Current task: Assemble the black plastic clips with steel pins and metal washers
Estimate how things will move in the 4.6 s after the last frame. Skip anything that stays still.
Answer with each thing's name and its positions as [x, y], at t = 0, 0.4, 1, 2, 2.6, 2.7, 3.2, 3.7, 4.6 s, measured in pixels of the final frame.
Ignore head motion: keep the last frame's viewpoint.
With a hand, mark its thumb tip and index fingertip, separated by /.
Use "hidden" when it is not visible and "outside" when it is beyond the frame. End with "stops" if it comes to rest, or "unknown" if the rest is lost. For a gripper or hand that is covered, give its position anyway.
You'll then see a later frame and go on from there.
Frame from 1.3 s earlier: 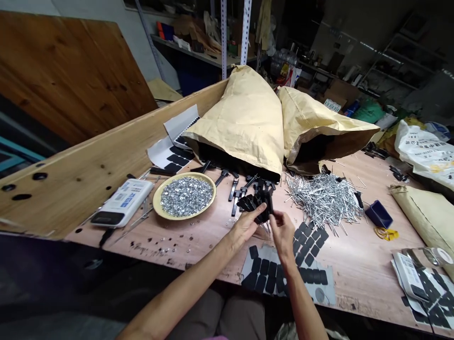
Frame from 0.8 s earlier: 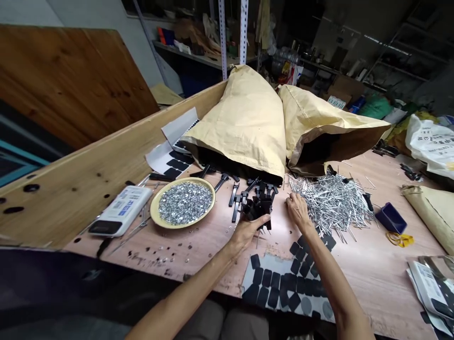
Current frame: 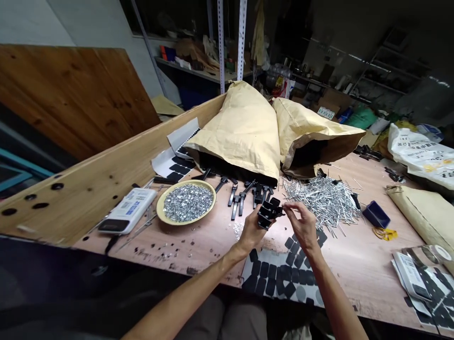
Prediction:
bunch of black plastic clips: [269, 212] [269, 217] [272, 216] [265, 206] [267, 209] [262, 207] [257, 210] stops
black plastic clip with steel pin: hidden hidden hidden hidden hidden [275, 212] [252, 238] [210, 287] [231, 257]
left hand: [276, 222]/[272, 210] [281, 223]/[278, 216] [278, 229]/[276, 220] [278, 218]/[277, 208] [276, 217]/[271, 215] [276, 217]/[272, 214] [264, 258]/[279, 242] [232, 256]/[230, 267] [245, 243]/[251, 241]
right hand: [286, 207]/[286, 205] [279, 217]/[274, 212] [281, 216]/[276, 204] [274, 220]/[275, 206] [277, 220]/[277, 213] [276, 219]/[275, 214] [269, 242]/[268, 242] [244, 227]/[241, 231] [249, 234]/[257, 232]

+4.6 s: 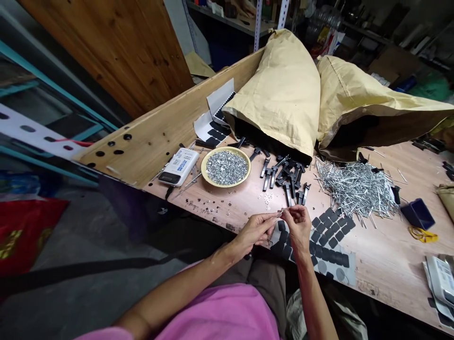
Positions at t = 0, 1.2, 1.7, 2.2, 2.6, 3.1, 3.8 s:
black plastic clip with steel pin: [267, 226] [279, 230] [282, 229] [293, 235] [297, 285] [309, 294] [287, 300]
left hand: [283, 217]/[285, 216] [290, 231]/[293, 228] [290, 229]/[294, 230] [304, 236]/[303, 237] [304, 275]/[304, 273] [269, 225]/[271, 214] [264, 222]/[266, 212]
right hand: [285, 210]/[291, 209] [296, 225]/[291, 228] [305, 221]/[294, 221] [306, 235]/[299, 238] [299, 277]/[289, 281] [305, 283]/[300, 292] [285, 271]/[282, 280]

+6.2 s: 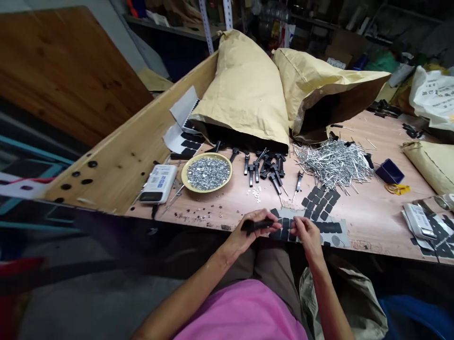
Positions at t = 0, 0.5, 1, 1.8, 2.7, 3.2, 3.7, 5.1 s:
black plastic clip with steel pin: [258, 225] [238, 238] [251, 216] [259, 215] [265, 213] [265, 213] [271, 212] [273, 218]
left hand: [271, 210]/[273, 218] [254, 218]/[255, 210] [265, 204]/[265, 205] [271, 211]/[275, 208] [275, 213]/[279, 212] [277, 214]/[281, 214] [280, 210]/[286, 208] [285, 214]/[290, 214]
right hand: [295, 217]/[291, 219] [266, 187]/[262, 191] [265, 196]/[270, 194] [273, 207]/[271, 204] [279, 209]/[277, 208] [282, 210]/[275, 212] [286, 204]/[279, 204] [290, 210]/[286, 213]

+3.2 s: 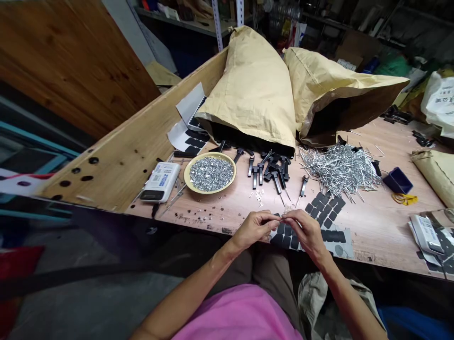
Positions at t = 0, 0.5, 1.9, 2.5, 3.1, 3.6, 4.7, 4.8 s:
black plastic clip with steel pin: [270, 222] [275, 221] [277, 227] [279, 225] [268, 232] [279, 228] stops
left hand: [282, 223]/[285, 222] [286, 220]/[291, 216] [290, 224]/[296, 224] [293, 223]/[296, 223] [290, 228]/[300, 226] [296, 227]/[297, 230] [295, 227]/[297, 229] [296, 228]/[299, 233]
right hand: [287, 219]/[280, 221] [292, 213]/[284, 212] [295, 220]/[291, 221] [296, 218]/[292, 219] [300, 223]/[295, 223] [299, 222]/[293, 223] [300, 222]/[295, 223] [302, 225]/[297, 226]

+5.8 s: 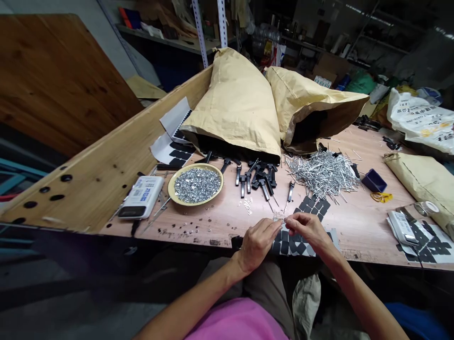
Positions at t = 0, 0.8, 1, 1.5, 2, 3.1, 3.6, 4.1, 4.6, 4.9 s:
black plastic clip with steel pin: [257, 236] [258, 234] [268, 233] [251, 234] [269, 229] [271, 225] [271, 223] [271, 222] [273, 223] [269, 228]
left hand: [278, 227]/[284, 223] [281, 223]/[282, 228] [285, 229]/[284, 243] [277, 222]/[282, 221] [286, 226]/[283, 235] [286, 223]/[288, 225] [287, 222]/[289, 223] [289, 221]/[291, 221] [291, 222]/[294, 223] [291, 223]/[295, 222]
right hand: [284, 219]/[284, 225] [284, 218]/[288, 231] [286, 227]/[289, 237] [294, 210]/[293, 231] [286, 225]/[283, 232] [288, 221]/[287, 222] [291, 218]/[285, 217] [292, 219]/[287, 216] [295, 220]/[288, 217] [292, 218]/[291, 220]

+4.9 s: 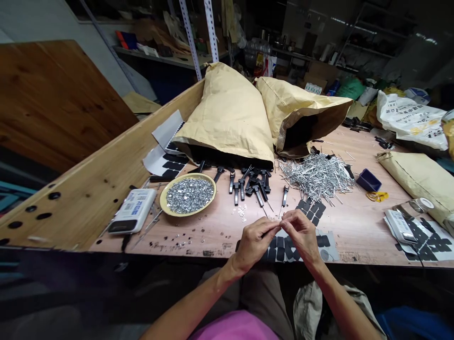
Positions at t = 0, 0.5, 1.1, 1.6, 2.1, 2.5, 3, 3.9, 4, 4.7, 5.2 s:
black plastic clip with steel pin: [260, 233] [263, 230] [273, 240] [281, 232] [285, 233] [282, 251] [283, 274] [282, 285] [302, 282] [311, 304] hidden
left hand: [281, 227]/[286, 226] [281, 224]/[285, 225] [284, 223]/[284, 223] [289, 233]/[289, 238] [290, 230]/[291, 233] [292, 237]/[291, 234] [291, 256]/[290, 258] [250, 231]/[252, 222] [249, 231]/[252, 222] [252, 228]/[256, 220] [261, 217]/[266, 211]
right hand: [282, 222]/[282, 224] [287, 219]/[281, 213] [275, 241]/[271, 231] [293, 230]/[287, 225] [296, 229]/[295, 230] [282, 252]/[277, 243] [285, 269]/[277, 274] [292, 274]/[290, 284] [294, 269]/[292, 280] [303, 288]/[299, 300] [313, 243]/[312, 248]

